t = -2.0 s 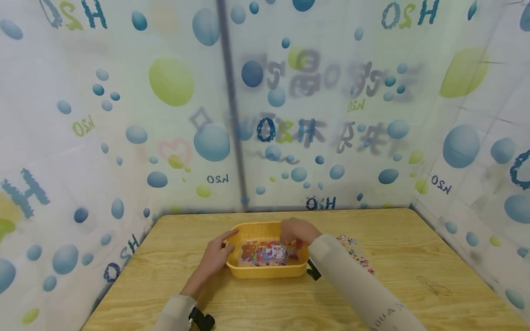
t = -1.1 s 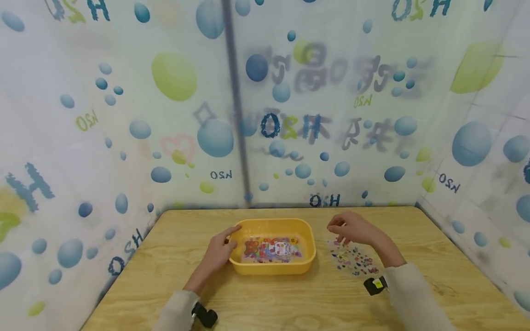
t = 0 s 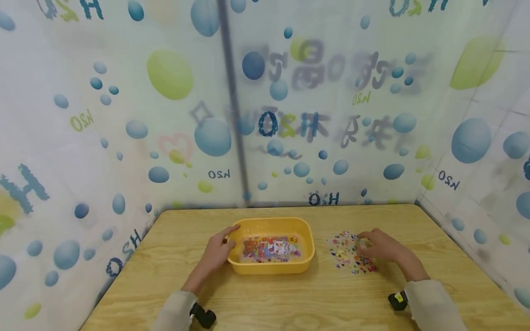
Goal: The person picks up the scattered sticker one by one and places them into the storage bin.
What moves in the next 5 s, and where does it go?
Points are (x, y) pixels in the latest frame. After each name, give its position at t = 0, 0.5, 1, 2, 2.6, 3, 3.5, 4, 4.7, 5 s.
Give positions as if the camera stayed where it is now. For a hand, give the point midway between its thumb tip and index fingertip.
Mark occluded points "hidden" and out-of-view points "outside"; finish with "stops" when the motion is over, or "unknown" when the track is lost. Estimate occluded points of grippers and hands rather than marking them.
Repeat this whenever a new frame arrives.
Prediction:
clear sticker sheet with small multicolored stickers: (351, 253) (351, 253) (351, 253) (352, 253) (352, 253) (351, 252) (353, 247) (353, 240) (347, 233) (342, 230)
right hand: (354, 246) (353, 249) (353, 250) (353, 250) (356, 247) (356, 251) (358, 244) (357, 236) (350, 230) (344, 226)

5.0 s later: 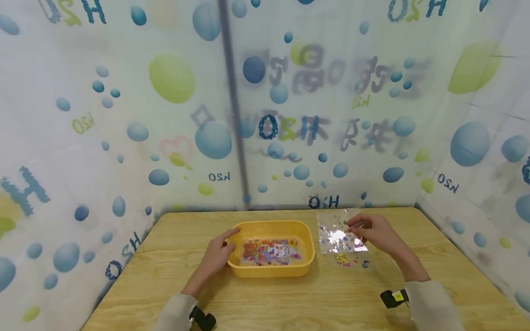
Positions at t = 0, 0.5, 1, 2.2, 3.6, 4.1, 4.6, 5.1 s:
clear sticker sheet with small multicolored stickers: (342, 232) (325, 229) (303, 227) (276, 245) (270, 251) stops
right hand: (344, 228) (326, 221) (302, 218) (265, 229) (273, 242) (274, 248) (275, 246) (272, 241)

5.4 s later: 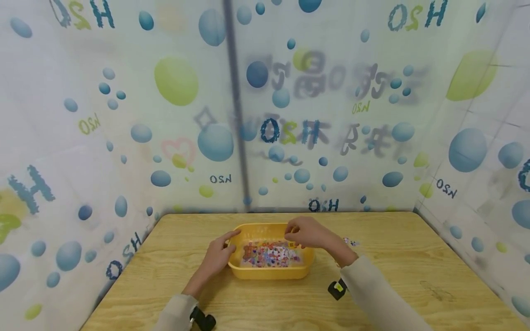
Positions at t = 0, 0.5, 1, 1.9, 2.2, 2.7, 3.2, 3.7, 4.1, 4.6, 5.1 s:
right hand: (281, 238) (306, 234) (327, 238) (349, 245) (350, 247) (351, 251) stops

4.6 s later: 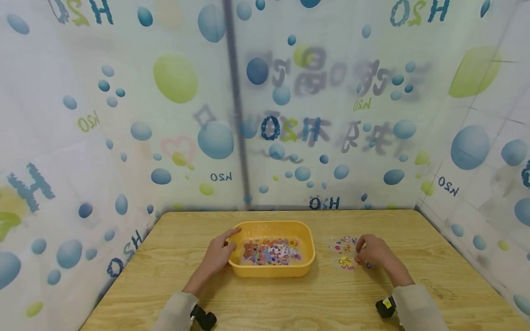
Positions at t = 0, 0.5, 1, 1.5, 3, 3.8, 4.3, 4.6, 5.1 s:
clear sticker sheet with yellow and pink cartoon stickers: (349, 253) (349, 253) (349, 250) (351, 246) (354, 230) (333, 227) (306, 229) (293, 230) (279, 239)
right hand: (353, 254) (354, 251) (353, 247) (355, 241) (357, 227) (336, 223) (307, 223) (293, 225) (271, 230)

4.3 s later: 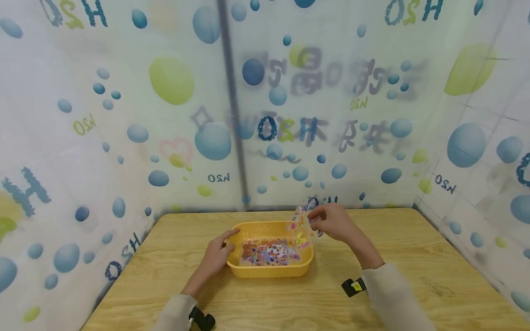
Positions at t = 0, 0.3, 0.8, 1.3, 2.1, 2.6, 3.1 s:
clear sticker sheet with yellow and pink cartoon stickers: (304, 229) (291, 231) (277, 240) (269, 246) (270, 249) stops
right hand: (305, 223) (291, 225) (269, 230) (264, 229) (274, 239) (279, 246) (279, 250)

